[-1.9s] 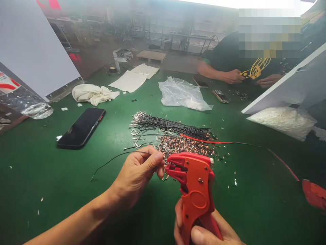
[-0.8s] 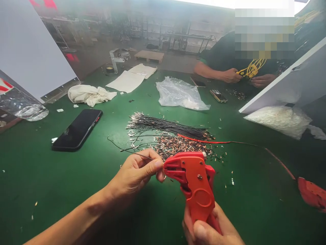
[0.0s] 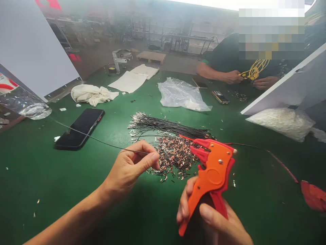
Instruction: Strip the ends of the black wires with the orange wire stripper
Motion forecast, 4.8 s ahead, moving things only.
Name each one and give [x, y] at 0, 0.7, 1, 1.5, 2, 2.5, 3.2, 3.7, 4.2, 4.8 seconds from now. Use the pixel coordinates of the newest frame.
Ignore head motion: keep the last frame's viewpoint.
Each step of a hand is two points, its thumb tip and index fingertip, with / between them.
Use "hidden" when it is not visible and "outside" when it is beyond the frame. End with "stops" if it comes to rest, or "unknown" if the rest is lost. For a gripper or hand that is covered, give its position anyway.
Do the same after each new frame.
orange wire stripper: [214, 174] [218, 175] [214, 175] [228, 157] [224, 155] [197, 183] [193, 194] [191, 182] [190, 180] [184, 182]
single black wire: [104, 143] [120, 171] [127, 218] [117, 211] [117, 211] [107, 176] [97, 180] [108, 213] [117, 215] [122, 223]
left hand: [162, 156]/[158, 163] [181, 187]/[178, 197] [180, 191]/[174, 207] [166, 175]/[162, 189] [167, 175]/[165, 186] [151, 161]/[148, 176] [153, 165]/[150, 180] [160, 174]/[158, 189] [162, 177]/[162, 193] [166, 181]/[163, 201]
right hand: [202, 207]/[188, 195] [189, 190]/[189, 185] [192, 186]/[191, 183] [202, 165]/[202, 163] [198, 171]/[199, 162] [190, 237]/[179, 213] [188, 244]/[173, 219] [183, 234]/[173, 208] outside/[172, 210] [181, 225]/[169, 217]

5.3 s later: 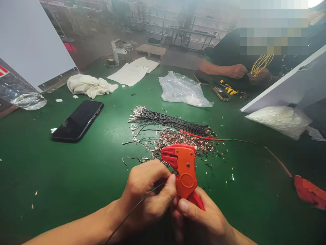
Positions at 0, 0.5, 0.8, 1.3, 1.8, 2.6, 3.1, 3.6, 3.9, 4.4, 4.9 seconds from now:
orange wire stripper: [187, 178] [190, 177] [201, 167] [202, 186] [212, 164] [203, 185] [202, 189] [204, 184] [205, 185] [199, 180] [199, 180]
single black wire: [128, 215] [134, 213] [108, 179] [99, 170] [117, 206] [109, 159] [112, 159] [114, 161] [121, 158] [129, 156] [125, 152]
left hand: [170, 174]/[168, 190] [173, 178]/[173, 191] [170, 160]/[164, 173] [167, 154]/[155, 167] [188, 190]/[179, 200] [161, 145]/[151, 159] [164, 147]/[154, 160] [167, 151]/[155, 162] [166, 150]/[160, 165] [167, 149]/[161, 159] [168, 154]/[161, 161]
right hand: [181, 204]/[176, 214] [186, 194]/[182, 212] [201, 193]/[185, 193] [203, 230]/[184, 224] [194, 186]/[190, 178] [196, 227]/[183, 212] [195, 234]/[181, 217] [195, 212]/[187, 215] [197, 209]/[191, 219] [191, 204]/[182, 211] [196, 210]/[181, 212]

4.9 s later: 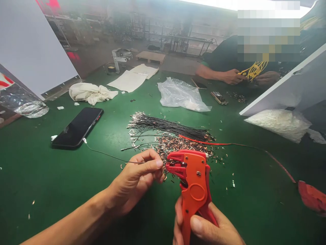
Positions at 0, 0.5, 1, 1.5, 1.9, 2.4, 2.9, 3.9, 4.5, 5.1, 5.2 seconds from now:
orange wire stripper: [197, 188] [197, 189] [199, 192] [199, 190] [198, 187] [216, 171] [218, 172] [202, 198] [198, 191] [182, 172] [174, 168]
single black wire: [122, 160] [125, 160] [127, 159] [124, 161] [122, 160] [102, 164] [112, 189] [155, 234] [160, 234] [155, 225] [154, 223]
left hand: [165, 162]/[158, 168] [165, 165]/[157, 172] [164, 164]/[156, 171] [164, 154]/[164, 171] [164, 155]/[160, 171] [160, 155]/[154, 169] [176, 186]/[170, 201] [186, 213]/[189, 214] [184, 207]/[192, 207] [174, 196]/[178, 209] [171, 189]/[175, 207]
right hand: [193, 220]/[180, 222] [192, 222]/[180, 222] [192, 225]/[183, 230] [189, 214]/[187, 233] [192, 215]/[187, 229] [202, 192]/[191, 182] [191, 185]/[191, 183] [186, 198]/[184, 191] [185, 192]/[183, 181] [180, 183]/[178, 175] [178, 179]/[174, 168]

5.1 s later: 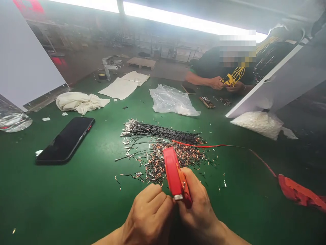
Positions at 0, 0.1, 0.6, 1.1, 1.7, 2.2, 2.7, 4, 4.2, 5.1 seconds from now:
orange wire stripper: [177, 178] [170, 175] [177, 167] [192, 165] [198, 167] [174, 185] [172, 183] [194, 160] [190, 165] [185, 166]
single black wire: [153, 238] [152, 236] [147, 229] [125, 213] [125, 227] hidden hidden hidden hidden [173, 199]
left hand: [171, 204]/[175, 217] [167, 198]/[172, 216] [164, 188]/[166, 208] [163, 178]/[163, 192] [165, 186]/[162, 202] [168, 193]/[176, 195] [177, 211]/[186, 207] [151, 178]/[155, 183] [143, 180]/[146, 181] [173, 206]/[180, 210]
right hand: [176, 190]/[173, 182] [173, 186]/[169, 175] [183, 171]/[177, 162] [179, 175]/[175, 166] [179, 176]/[177, 175] [175, 187]/[174, 177] [175, 187]/[173, 176] [189, 187]/[178, 177] [186, 199]/[170, 185] [181, 191]/[171, 167]

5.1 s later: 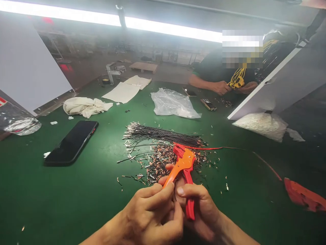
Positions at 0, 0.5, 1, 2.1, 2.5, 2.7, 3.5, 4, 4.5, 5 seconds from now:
orange wire stripper: [184, 167] [192, 162] [189, 167] [179, 177] [178, 178] [178, 179] [185, 171] [185, 176] [185, 183] [185, 189]
single black wire: [173, 200] [172, 195] [86, 212] [109, 225] [108, 226] [110, 226] [100, 189] [92, 170] [94, 170] [99, 168]
left hand: [172, 207]/[180, 211] [173, 205]/[176, 213] [138, 174]/[143, 182] [146, 180]/[153, 188] [146, 183]/[153, 190] [146, 185]/[154, 192] [138, 168]/[143, 177] [132, 154]/[133, 163] [137, 156]/[138, 165] [139, 159]/[140, 171]
right hand: [181, 192]/[171, 168] [188, 200]/[177, 169] [185, 215]/[172, 182] [173, 218]/[163, 198] [171, 212]/[161, 200] [171, 208]/[162, 201] [183, 192]/[170, 197] [183, 206]/[170, 204] [181, 215]/[169, 213] [179, 225]/[173, 227]

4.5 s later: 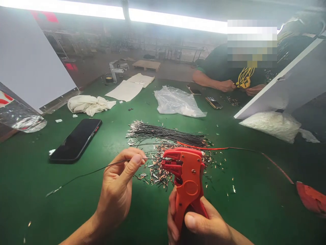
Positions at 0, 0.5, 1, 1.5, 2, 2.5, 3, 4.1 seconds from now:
orange wire stripper: [191, 185] [191, 191] [191, 189] [189, 191] [187, 190] [185, 190] [187, 187] [188, 185]
single black wire: [98, 169] [103, 167] [104, 169] [110, 170] [114, 167] [120, 161] [121, 159] [122, 158]
left hand: [141, 156]/[143, 165] [143, 158]/[144, 171] [145, 160]/[147, 174] [148, 160]/[151, 177] [148, 156]/[154, 173] [152, 154]/[149, 170] [155, 159]/[154, 171] [155, 158]/[150, 172]
right hand: [188, 219]/[174, 216] [186, 229]/[178, 230] [184, 220]/[179, 228] [182, 221]/[177, 234] [182, 218]/[177, 216] [182, 219]/[178, 237] [183, 217]/[176, 233] [184, 209]/[178, 231]

